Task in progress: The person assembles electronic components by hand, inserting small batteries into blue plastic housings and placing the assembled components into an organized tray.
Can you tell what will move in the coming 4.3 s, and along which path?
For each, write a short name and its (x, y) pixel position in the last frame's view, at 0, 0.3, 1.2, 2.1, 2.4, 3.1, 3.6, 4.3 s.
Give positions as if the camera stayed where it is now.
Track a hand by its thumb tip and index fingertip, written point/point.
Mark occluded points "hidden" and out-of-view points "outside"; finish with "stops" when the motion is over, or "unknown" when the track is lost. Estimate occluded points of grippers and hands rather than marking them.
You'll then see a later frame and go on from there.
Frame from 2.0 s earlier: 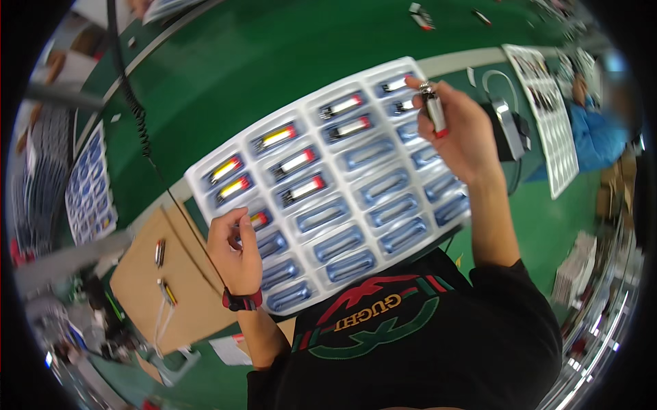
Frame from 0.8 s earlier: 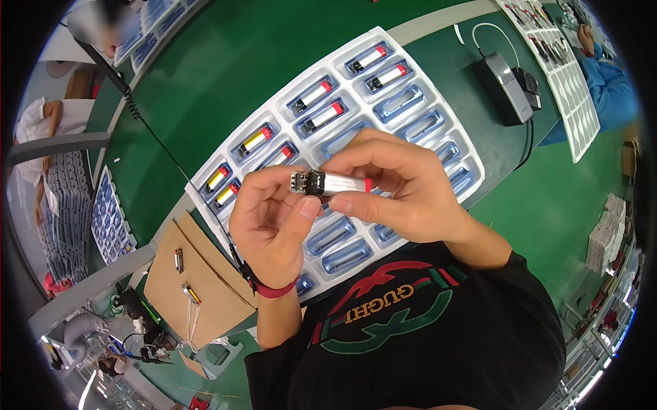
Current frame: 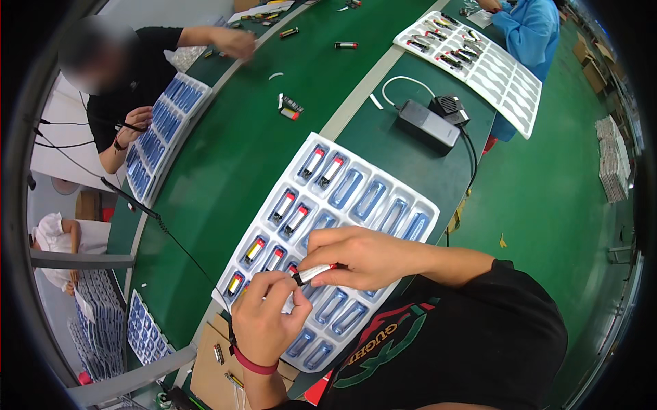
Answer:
silver battery module with red end: (316, 273) (329, 284) (355, 214) (298, 279) (298, 276) (284, 273) (291, 271) (287, 315)
blue plastic housing: (322, 224) (322, 224) (297, 251) (288, 284) (293, 280) (285, 275) (284, 275) (287, 321)
left hand: (290, 293)/(290, 289) (310, 297)/(300, 286) (299, 263)/(287, 239) (302, 298)/(261, 293) (303, 293)/(267, 287) (292, 286)/(265, 273) (274, 293)/(260, 275) (290, 309)/(266, 297)
right hand: (321, 286)/(308, 272) (335, 296)/(316, 283) (367, 208)/(353, 203) (309, 281)/(292, 254) (298, 278)/(291, 255) (289, 274)/(291, 249) (294, 283)/(290, 261) (318, 318)/(298, 309)

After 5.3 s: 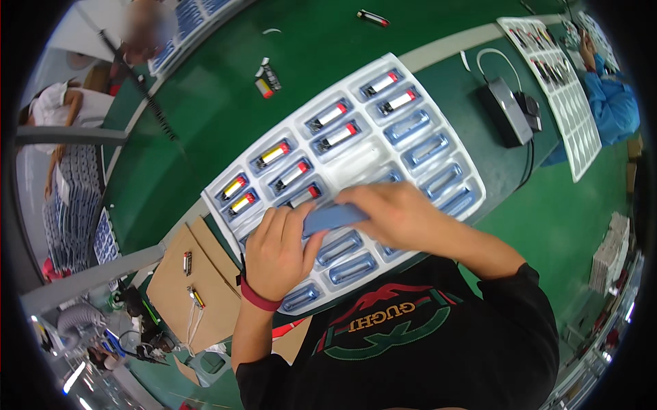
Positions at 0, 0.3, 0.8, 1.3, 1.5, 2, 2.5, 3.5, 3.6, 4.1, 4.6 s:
silver battery module with red end: (355, 178) (363, 166) stops
blue plastic housing: (335, 217) (363, 167) stops
bunch of two battery modules: (267, 82) (267, 82) (257, 90) (216, 144) (208, 246) (231, 277) stops
yellow and silver battery module with red end: (187, 262) (187, 262) (187, 262) (187, 262) (187, 262) (188, 251) (242, 221) (358, 225) (371, 228) (403, 232) (454, 204)
left hand: (315, 231)/(309, 204) (248, 239)/(242, 228) (229, 279)/(224, 273) (225, 296)/(217, 292) (211, 290)/(201, 285) (192, 253)/(187, 247) (224, 241)/(197, 210) (309, 242)/(315, 231) (321, 249)/(330, 236) (366, 244)/(371, 243) (427, 217)/(433, 193)
right hand: (356, 223)/(346, 199) (375, 160)/(373, 151) (260, 82)/(275, 75) (208, 135)/(214, 125) (205, 243)/(207, 233) (239, 263)/(226, 248) (262, 245)/(251, 221) (356, 244)/(352, 217) (368, 246)/(364, 222) (398, 245)/(396, 219) (444, 216)/(449, 193)

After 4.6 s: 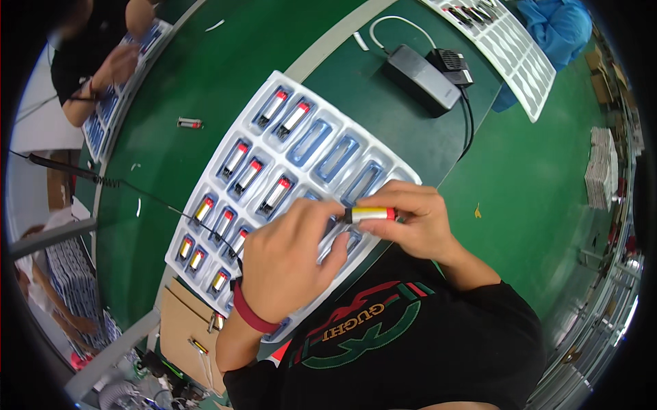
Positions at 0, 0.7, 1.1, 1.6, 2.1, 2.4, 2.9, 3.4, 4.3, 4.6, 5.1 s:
yellow and silver battery module with red end: (368, 214) (382, 175) (286, 220) (257, 246) (246, 262) (243, 264) (234, 259) (226, 257) (212, 255) (240, 255) (230, 291)
blue plastic housing: (309, 142) (276, 174) (248, 248) (237, 256) (239, 268) (241, 266) (232, 260) (227, 257) (214, 255) (236, 255) (244, 302)
left hand: (340, 236)/(336, 213) (268, 196)/(242, 159) (222, 284)/(221, 239) (266, 261)/(228, 228) (270, 261)/(231, 248) (271, 256)/(234, 248) (256, 251)/(222, 253) (249, 253)/(213, 247) (217, 265)/(201, 255) (232, 271)/(218, 259) (235, 294)/(200, 295)
right hand: (364, 227)/(361, 202) (396, 188)/(384, 157) (307, 237)/(293, 190) (273, 249)/(266, 210) (262, 270)/(248, 239) (256, 270)/(246, 241) (243, 262)/(250, 237) (232, 253)/(237, 207) (239, 281)/(222, 240) (253, 263)/(242, 230) (281, 283)/(250, 281)

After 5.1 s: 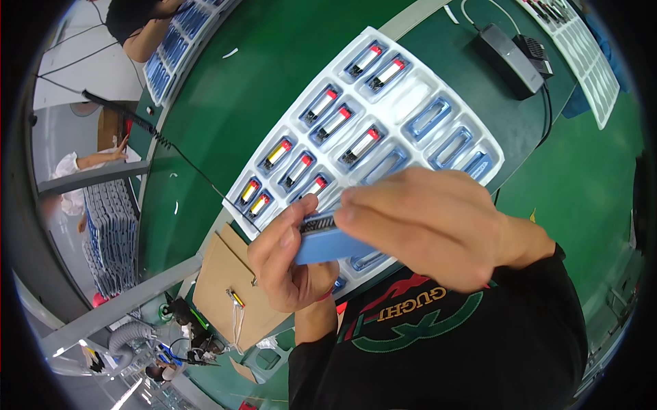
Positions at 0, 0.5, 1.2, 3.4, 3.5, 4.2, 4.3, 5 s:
yellow and silver battery module with red end: (319, 223) (317, 250) (325, 211) hidden hidden (402, 100) stops
blue plastic housing: (333, 239) (318, 259) (334, 223) hidden hidden (402, 102) stops
silver battery module with red end: hidden hidden hidden (288, 179) (288, 184) (340, 189) (346, 207) (382, 223)
blue plastic housing: hidden hidden hidden (259, 274) (264, 265) (245, 228) (239, 239) (326, 249)
left hand: (317, 233)/(279, 224) (336, 252)/(290, 217) (320, 220)/(308, 203) (228, 286)/(235, 255) (230, 273)/(243, 242) (289, 204)/(246, 202) (287, 206)/(238, 206) (323, 245)/(324, 228)
right hand: (378, 223)/(355, 208) (369, 258)/(348, 253) (378, 218)/(371, 196) (305, 169)/(294, 169) (303, 178)/(293, 175) (321, 186)/(348, 216) (327, 199)/(355, 231) (360, 230)/(400, 234)

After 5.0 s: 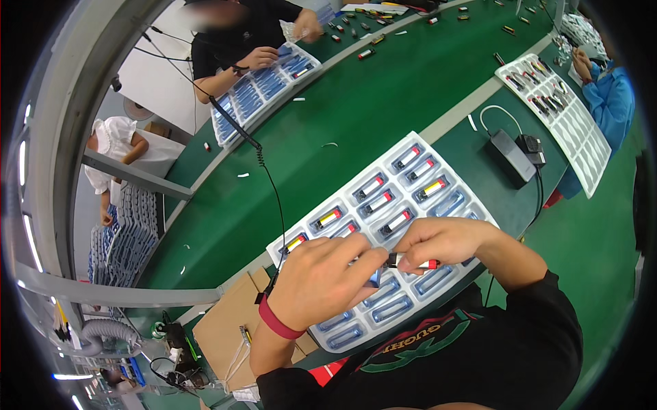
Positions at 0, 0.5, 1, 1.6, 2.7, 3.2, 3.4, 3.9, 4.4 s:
silver battery module with red end: (413, 262) (411, 266) (417, 267) (423, 266) (368, 235) (386, 222) (386, 224) (337, 219) (338, 234)
blue plastic housing: (372, 277) (379, 279) (386, 281) (399, 267) (313, 236) (309, 231) (325, 239) (326, 235) (334, 238)
left hand: (367, 277)/(376, 258) (375, 290)/(377, 265) (381, 286)/(377, 265) (401, 268)/(393, 246) (289, 267)/(287, 238) (313, 251)/(301, 220) (340, 257)/(325, 220) (345, 239)/(318, 228) (355, 244)/(326, 231)
right hand: (397, 266)/(423, 275) (397, 269)/(421, 275) (411, 264)/(422, 272) (422, 261)/(422, 264) (383, 251)/(370, 227) (400, 225)/(391, 208) (402, 219)/(395, 197) (354, 221)/(346, 191) (350, 228)/(347, 204)

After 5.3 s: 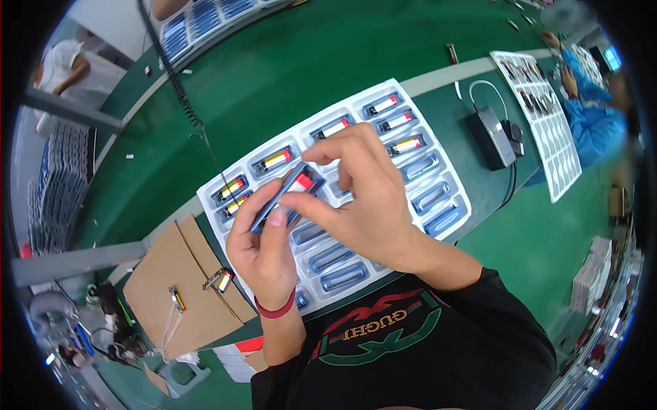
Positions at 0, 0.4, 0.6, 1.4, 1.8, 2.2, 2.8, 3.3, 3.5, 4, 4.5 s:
silver battery module with red end: (293, 193) hidden hidden hidden (381, 207) (267, 267) (267, 258) hidden hidden hidden hidden
blue plastic housing: (287, 197) (314, 209) (320, 209) (343, 241) (381, 207) (267, 267) (267, 259) hidden hidden hidden hidden
silver battery module with red end: (453, 54) (453, 54) (453, 54) (453, 54) (453, 54) (453, 54) (436, 68) (397, 102) (412, 202) (482, 228) (492, 235)
left hand: (271, 215)/(265, 184) (298, 225)/(285, 198) (301, 218)/(289, 194) (323, 243)/(323, 223) (260, 269)/(250, 252) (235, 280)/(231, 272) (256, 259)/(253, 249) (294, 251)/(291, 232) (328, 213)/(326, 180) (343, 220)/(361, 206) (363, 223)/(382, 219)
right hand: (294, 198)/(310, 158) (332, 219)/(338, 191) (342, 215)/(340, 191) (386, 250)/(371, 225) (393, 212)/(392, 196) (289, 263)/(288, 257) (387, 70)/(399, 67) (385, 116)/(374, 120) (393, 191)/(366, 207) (397, 215)/(379, 227) (409, 217)/(413, 242)

